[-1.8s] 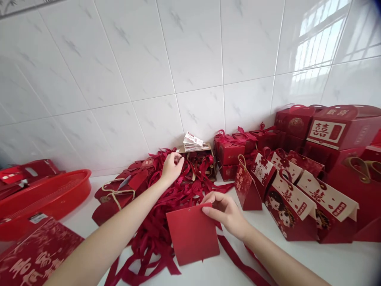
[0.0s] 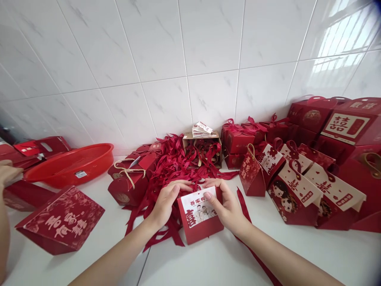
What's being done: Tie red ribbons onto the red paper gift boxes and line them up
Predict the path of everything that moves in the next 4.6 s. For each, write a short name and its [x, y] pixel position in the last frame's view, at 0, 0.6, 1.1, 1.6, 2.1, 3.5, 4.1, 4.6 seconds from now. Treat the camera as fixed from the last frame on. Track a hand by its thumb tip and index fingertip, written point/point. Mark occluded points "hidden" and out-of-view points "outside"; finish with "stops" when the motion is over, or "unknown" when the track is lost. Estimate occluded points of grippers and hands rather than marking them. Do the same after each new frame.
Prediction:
plain red paper gift box: [201, 218] [201, 222] [198, 219] [197, 218] [195, 221] [203, 207] [193, 222] [198, 206]
left hand: [179, 183]/[191, 194] [198, 195]/[194, 197] [196, 197]/[192, 198] [195, 198]/[192, 198] [200, 199]/[200, 195] [202, 204]/[205, 198] [199, 201]/[202, 202] [195, 207]/[198, 206]
right hand: [207, 193]/[208, 190] [207, 195]/[211, 192] [206, 196]/[207, 193] [204, 196]/[206, 194] [205, 196]/[207, 196] [195, 142]/[197, 143] [197, 148]/[203, 142] [212, 181]/[208, 180]

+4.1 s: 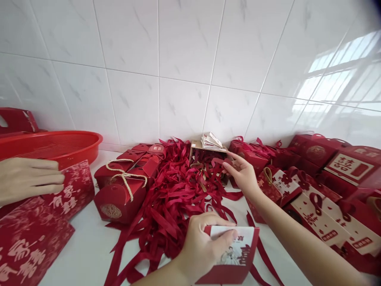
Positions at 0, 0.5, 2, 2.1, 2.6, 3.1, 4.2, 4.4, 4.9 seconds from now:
plain red paper gift box: [229, 261] [249, 243] [221, 247] [220, 244] [225, 250] [227, 255] [230, 256] stops
white illustrated wedding card: [233, 245] [245, 240] [220, 229] [220, 227] [225, 232] [228, 238] [228, 242] [228, 241] [229, 238]
dark red handle strap: hidden [236, 192] outside [221, 282] [204, 231] [203, 242] [203, 256] [204, 255] [203, 241]
left hand: [236, 232]/[237, 232] [243, 243]/[253, 245] [223, 214]/[218, 216] [222, 215]/[217, 216] [227, 224]/[223, 219] [228, 236]/[229, 228] [227, 245]/[233, 232] [227, 244]/[233, 232] [224, 241]/[231, 231]
right hand: [222, 162]/[225, 155] [272, 213]/[273, 212] [262, 245]/[265, 252] [243, 235]/[242, 240] [231, 221]/[226, 222] [235, 230]/[230, 233] [236, 235]/[231, 236] stops

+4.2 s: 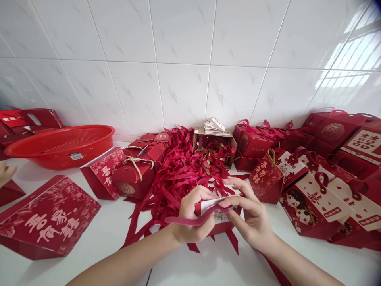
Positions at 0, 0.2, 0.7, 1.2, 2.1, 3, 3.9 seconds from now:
plain red paper gift box: [218, 222] [218, 221] [220, 221] [219, 221] [258, 191] [277, 190] [277, 190]
white illustrated wedding card: [217, 211] [218, 210] [219, 208] [218, 208] [259, 192] [280, 192] [280, 191]
dark red handle strap: [195, 221] [196, 220] [196, 210] [194, 214] [216, 189] [259, 213] [264, 216]
left hand: [216, 213]/[221, 203] [216, 212]/[222, 203] [215, 210]/[220, 203] [215, 212]/[220, 204] [227, 185]/[240, 184] [267, 199]/[282, 200] [273, 208]/[293, 210]
right hand: [226, 207]/[220, 206] [225, 207]/[219, 206] [226, 206]/[220, 204] [225, 207]/[222, 204] [273, 210]/[300, 216] [286, 214]/[311, 223] [285, 212]/[311, 221]

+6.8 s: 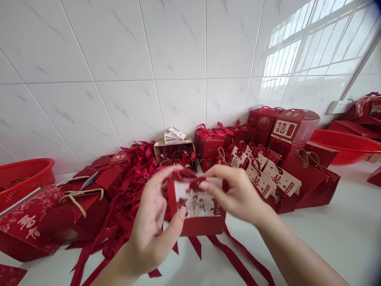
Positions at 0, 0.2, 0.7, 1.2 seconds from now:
plain red paper gift box: [199, 211] [231, 185] [240, 201] [238, 195]
white illustrated wedding card: [198, 201] [233, 171] [235, 189] [236, 188]
dark red handle strap: [187, 176] [232, 139] hidden hidden
long red ribbon: [237, 262] [237, 262] [237, 262] [216, 234]
left hand: [179, 203]/[171, 174] [217, 244]/[236, 232] [199, 213]/[200, 208] [218, 244]/[226, 227]
right hand: [202, 182]/[206, 181] [240, 149]/[243, 159] [238, 173]/[241, 175] [239, 175]/[243, 176]

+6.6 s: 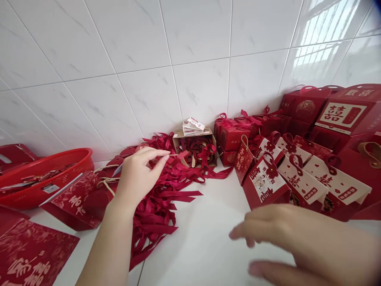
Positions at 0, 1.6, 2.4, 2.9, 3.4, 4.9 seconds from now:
gold handle strap: hidden [355, 130] [230, 154] outside [287, 264] [292, 285]
left hand: [165, 157]/[168, 154] outside/[237, 278] [202, 183]/[201, 182] [242, 255]/[252, 255] [231, 223]/[239, 229] [233, 223]/[224, 228]
right hand: [249, 269]/[234, 246] [280, 159]/[290, 169] [245, 192]/[244, 187] [252, 266]/[253, 262] [229, 236]/[229, 225] [229, 240]/[235, 229]

